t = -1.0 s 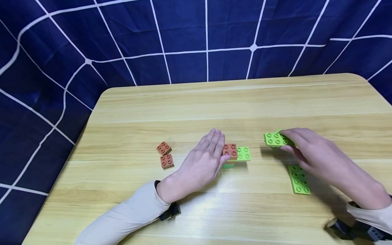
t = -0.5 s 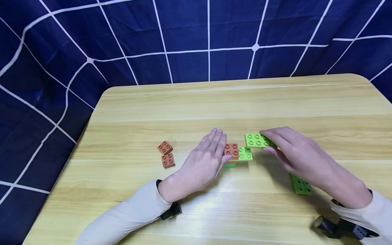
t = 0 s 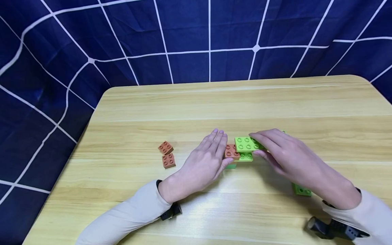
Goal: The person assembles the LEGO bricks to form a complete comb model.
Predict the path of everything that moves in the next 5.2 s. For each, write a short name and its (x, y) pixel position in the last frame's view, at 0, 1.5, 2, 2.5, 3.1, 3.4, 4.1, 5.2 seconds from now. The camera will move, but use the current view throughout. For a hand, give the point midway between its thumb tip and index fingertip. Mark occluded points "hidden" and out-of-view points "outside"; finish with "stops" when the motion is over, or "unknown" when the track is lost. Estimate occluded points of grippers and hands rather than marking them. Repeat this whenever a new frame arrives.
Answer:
lime green 2x4 plate: (250, 144) (239, 148) stops
right hand: (258, 144) (247, 148) (247, 148) (247, 149) (248, 143) stops

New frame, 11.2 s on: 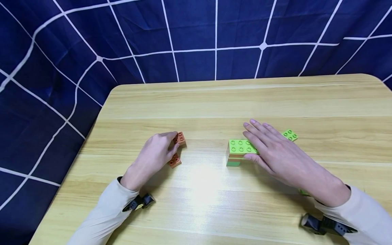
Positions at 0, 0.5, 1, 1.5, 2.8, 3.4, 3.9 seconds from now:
brown 2x2 brick: (179, 139) (184, 138) (189, 139) (194, 138) (205, 139) (213, 139) (229, 141)
left hand: (183, 143) (189, 142) (193, 142) (198, 140) (209, 140) (218, 139) (234, 143)

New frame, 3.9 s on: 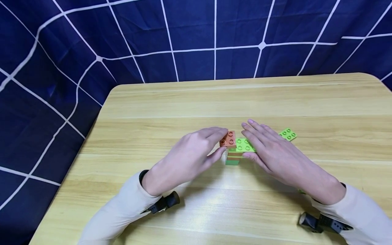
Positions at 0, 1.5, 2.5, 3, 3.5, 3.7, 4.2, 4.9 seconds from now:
brown 2x2 brick: (228, 140) (237, 140) stops
left hand: (233, 141) (243, 139) (240, 135) stops
right hand: (248, 143) (249, 134) (245, 137) (245, 135) stops

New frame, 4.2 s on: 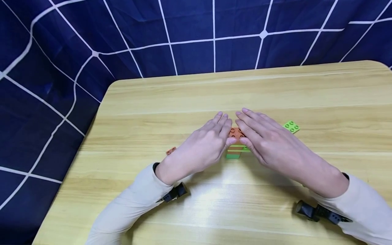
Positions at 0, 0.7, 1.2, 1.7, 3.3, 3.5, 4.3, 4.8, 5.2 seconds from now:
lime green 2x4 plate: (289, 129) (289, 129) (289, 129) hidden (285, 132) (284, 131) (277, 122) (268, 118) (260, 123)
right hand: (244, 131) (246, 130) (244, 132) (259, 130) (299, 132) (300, 132) (293, 124) (283, 118) (276, 122)

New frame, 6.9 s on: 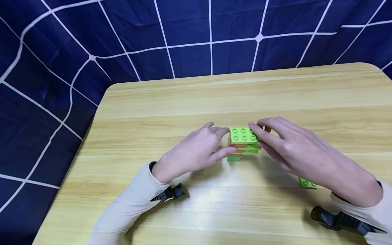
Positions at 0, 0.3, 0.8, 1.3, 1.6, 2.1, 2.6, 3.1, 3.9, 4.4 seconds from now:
left hand: (240, 141) (248, 130) (249, 125) unknown

